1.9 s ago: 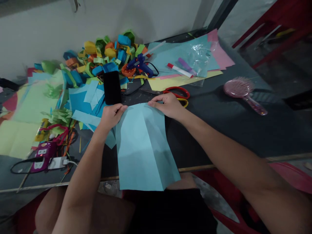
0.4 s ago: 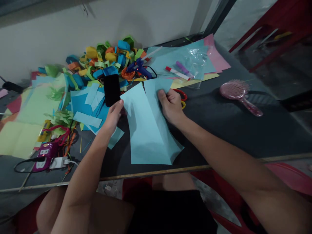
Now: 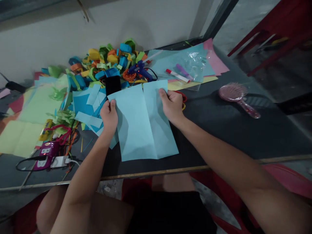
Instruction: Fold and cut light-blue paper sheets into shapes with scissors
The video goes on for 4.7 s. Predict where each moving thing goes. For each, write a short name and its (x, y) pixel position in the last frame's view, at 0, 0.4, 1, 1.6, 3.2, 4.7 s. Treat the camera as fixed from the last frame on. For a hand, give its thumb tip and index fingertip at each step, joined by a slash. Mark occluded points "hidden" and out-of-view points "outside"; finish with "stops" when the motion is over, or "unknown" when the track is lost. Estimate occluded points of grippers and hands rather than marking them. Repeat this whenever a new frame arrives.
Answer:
light-blue paper sheet: (143, 121) (143, 122) (143, 123) (143, 123) (134, 92) (136, 96)
right hand: (160, 88)/(169, 102) (159, 90)/(168, 104) (158, 90)/(168, 104) (158, 90)/(168, 104) (159, 88)/(162, 100) (159, 89)/(169, 100)

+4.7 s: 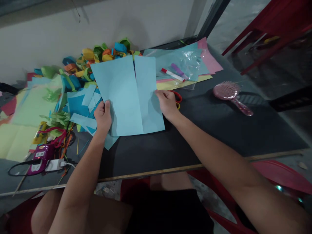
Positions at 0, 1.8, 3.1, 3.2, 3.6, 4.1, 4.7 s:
light-blue paper sheet: (131, 96) (108, 82) (105, 86) (114, 93) (135, 115) (134, 111) (135, 112)
long light-blue paper strip: hidden hidden (157, 90) (156, 90) (137, 101) (130, 119) (74, 98)
left hand: (109, 100)/(105, 113) (102, 97)/(99, 111) (96, 99)/(96, 109) (103, 101)/(101, 105) (130, 118)/(121, 106) (115, 106)/(124, 101) (54, 99)/(54, 92)

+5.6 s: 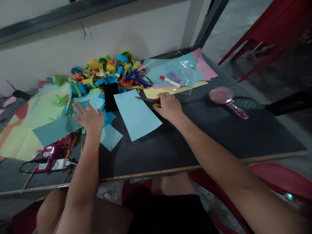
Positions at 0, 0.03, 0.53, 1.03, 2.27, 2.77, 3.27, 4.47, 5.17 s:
light-blue paper sheet: (137, 114) (137, 114) (137, 114) (114, 131) (135, 108) (137, 108) (138, 115) (136, 106) (140, 113)
red and yellow handled scissors: (157, 102) (157, 102) (173, 96) (173, 99) stops
left hand: (99, 108)/(90, 102) (98, 109)/(87, 104) (103, 111)/(102, 103) (127, 111)/(119, 103) (126, 110)/(111, 93) (128, 111)/(122, 99) (126, 108)/(124, 106) (125, 108)/(121, 111) (127, 109)/(123, 116)
right hand: (155, 106)/(157, 96) (156, 105)/(157, 95) (168, 98)/(171, 85) (133, 119)/(135, 116) (144, 100)/(147, 99) (143, 102)/(145, 107) (140, 108)/(149, 86) (142, 107)/(143, 102) (143, 108)/(143, 105)

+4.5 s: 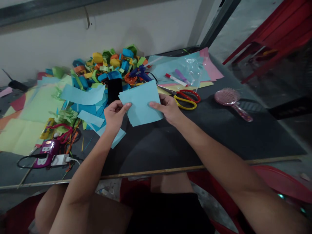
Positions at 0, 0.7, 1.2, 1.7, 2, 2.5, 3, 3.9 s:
light-blue paper sheet: (141, 103) (145, 111) (144, 112) (144, 112) (144, 113) (142, 114) (139, 114) (132, 110)
left hand: (131, 104)/(126, 108) (133, 105)/(128, 112) (130, 103)/(129, 103) (130, 104)/(129, 102) (130, 103)/(129, 106) (129, 103)/(128, 107) (126, 101)/(126, 105) (116, 100)/(118, 101)
right hand: (149, 104)/(149, 99) (149, 105)/(149, 102) (146, 109)/(148, 106) (146, 110)/(149, 107) (147, 110)/(149, 108) (154, 98)/(161, 108) (150, 100)/(152, 107) (144, 107)/(146, 108)

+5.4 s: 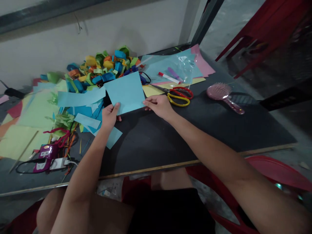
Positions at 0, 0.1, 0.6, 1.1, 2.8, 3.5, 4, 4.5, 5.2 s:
light-blue paper sheet: (125, 94) (124, 93) (127, 94) (133, 100) (142, 109) (142, 115) (139, 117) stops
left hand: (119, 102)/(117, 112) (118, 102)/(118, 110) (121, 103)/(119, 112) (125, 105)/(120, 116) (131, 114)/(126, 122) (131, 118)/(126, 126) (126, 107)/(121, 115) (123, 106)/(119, 115) (123, 106)/(120, 114)
right hand: (141, 102)/(143, 104) (141, 102)/(142, 107) (142, 102)/(148, 115) (142, 102)/(153, 117) (156, 98)/(164, 109) (157, 97)/(167, 108) (149, 100)/(157, 108) (147, 99)/(155, 108) (146, 99)/(155, 108)

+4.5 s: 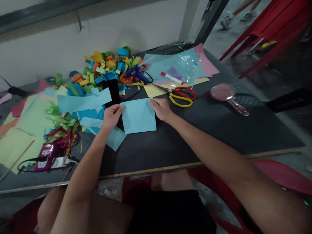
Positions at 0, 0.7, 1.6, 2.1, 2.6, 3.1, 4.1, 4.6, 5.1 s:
light-blue paper sheet: (138, 116) (139, 116) (136, 112) (133, 104) (131, 97) (129, 95) (132, 95) (129, 95) (126, 93)
left hand: (124, 106)/(120, 114) (125, 106)/(122, 114) (123, 104)/(118, 114) (122, 103)/(113, 114) (126, 106)/(124, 108) (123, 104)/(123, 106) (126, 106)/(125, 106) (123, 105)/(123, 104) (120, 103)/(120, 104)
right hand: (149, 99)/(158, 108) (148, 99)/(157, 108) (150, 97)/(155, 107) (143, 104)/(155, 110) (144, 103)/(153, 110) (142, 106)/(150, 114) (148, 105)/(154, 111) (146, 106)/(150, 112) (145, 108)/(148, 112)

